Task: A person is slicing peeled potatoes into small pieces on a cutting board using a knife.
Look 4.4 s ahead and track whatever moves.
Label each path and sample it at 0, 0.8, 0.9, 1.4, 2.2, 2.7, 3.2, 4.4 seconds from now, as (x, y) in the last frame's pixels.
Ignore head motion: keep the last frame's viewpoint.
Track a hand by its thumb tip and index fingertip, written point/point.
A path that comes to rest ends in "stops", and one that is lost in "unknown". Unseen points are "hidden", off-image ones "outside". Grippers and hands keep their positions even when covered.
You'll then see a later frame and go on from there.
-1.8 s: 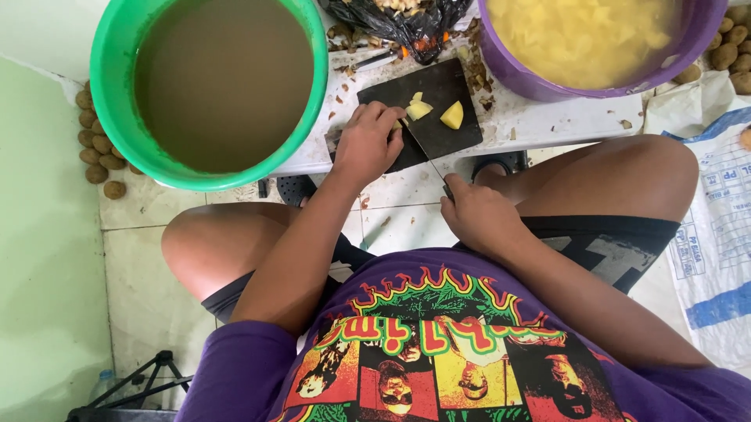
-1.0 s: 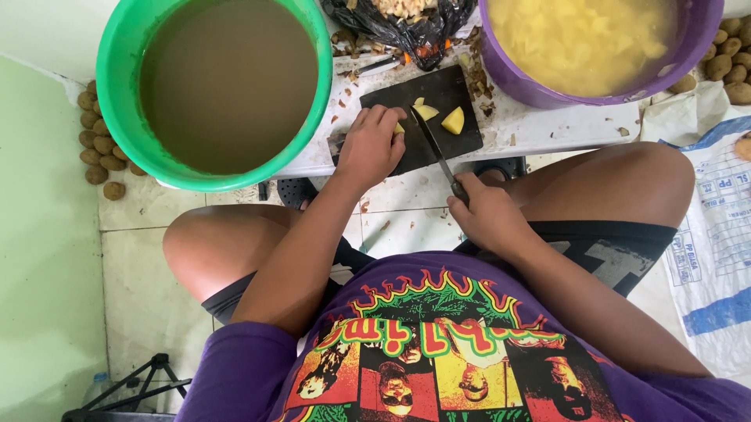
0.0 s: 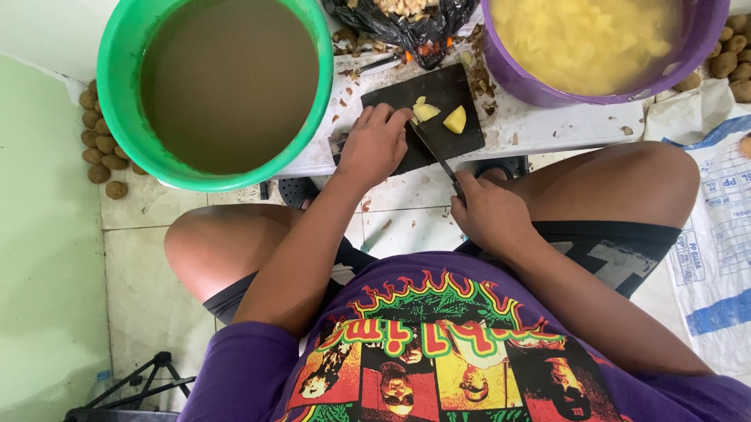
right hand: (453, 199)/(459, 176) (456, 188)/(451, 179) (458, 188)/(448, 182) (470, 183)/(451, 176) (473, 180)/(454, 174) (472, 180)/(452, 173) (473, 179)/(448, 173) (446, 201)/(450, 183)

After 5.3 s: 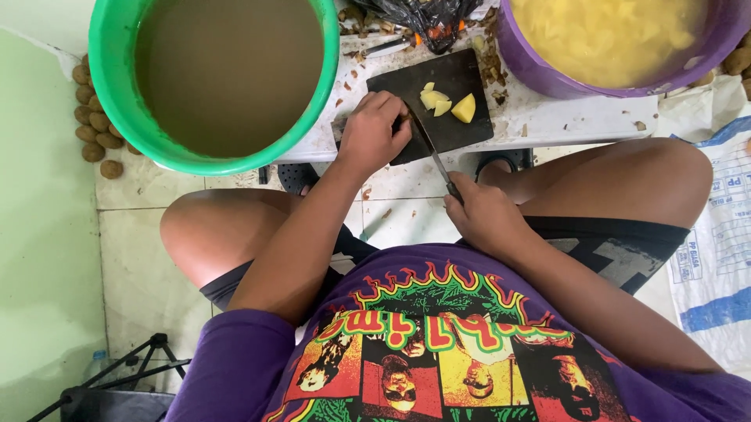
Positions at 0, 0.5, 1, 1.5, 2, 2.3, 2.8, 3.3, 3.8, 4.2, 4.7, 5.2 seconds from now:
left hand: (405, 119)/(402, 117) (407, 119)/(403, 119) (408, 119)/(409, 110) (410, 119)/(418, 109) (408, 120)/(405, 116) stops

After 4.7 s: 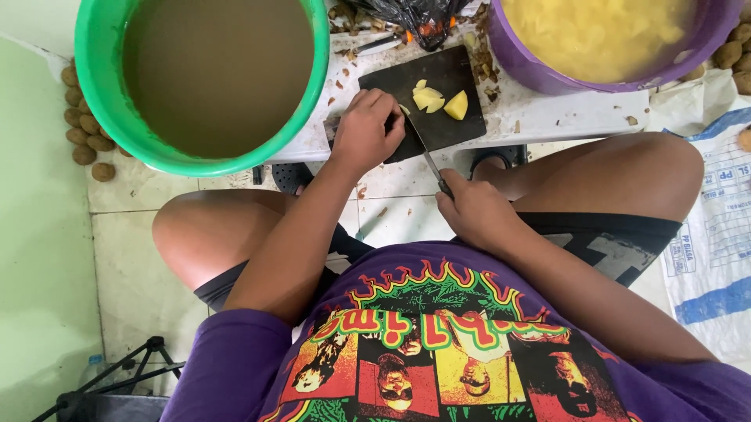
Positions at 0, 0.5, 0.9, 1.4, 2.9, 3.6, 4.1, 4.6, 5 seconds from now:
kitchen knife with wooden handle: (432, 165) (445, 162) (445, 161) (446, 161) (431, 166) (437, 162) (441, 162) (446, 160) (439, 162)
left hand: (397, 116)/(395, 118) (399, 116)/(395, 116) (401, 116)/(409, 105) (401, 117)/(399, 112) (397, 118)/(396, 114) (400, 118)/(401, 109) (402, 118)/(408, 107) (399, 119)/(402, 107) (398, 119)/(395, 117)

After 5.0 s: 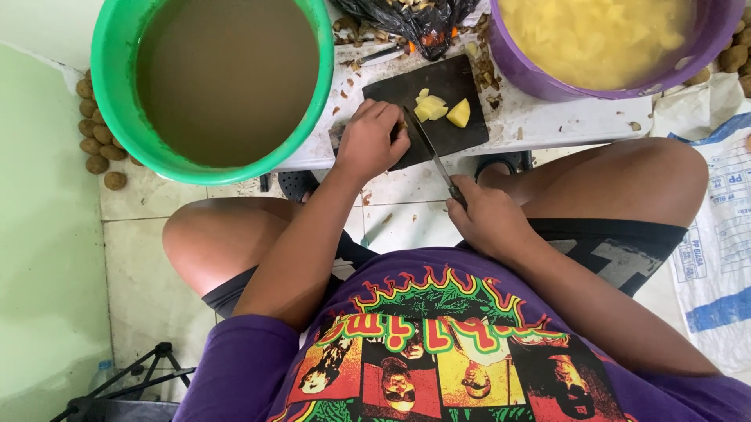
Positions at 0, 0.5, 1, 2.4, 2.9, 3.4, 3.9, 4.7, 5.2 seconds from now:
left hand: (401, 128)/(399, 125) (401, 128)/(399, 124) (397, 127)/(398, 124) (403, 128)/(410, 112) (403, 130)/(414, 112) (402, 128)/(404, 119) (402, 129)/(406, 122) (397, 130)/(396, 128) (397, 130)/(396, 128)

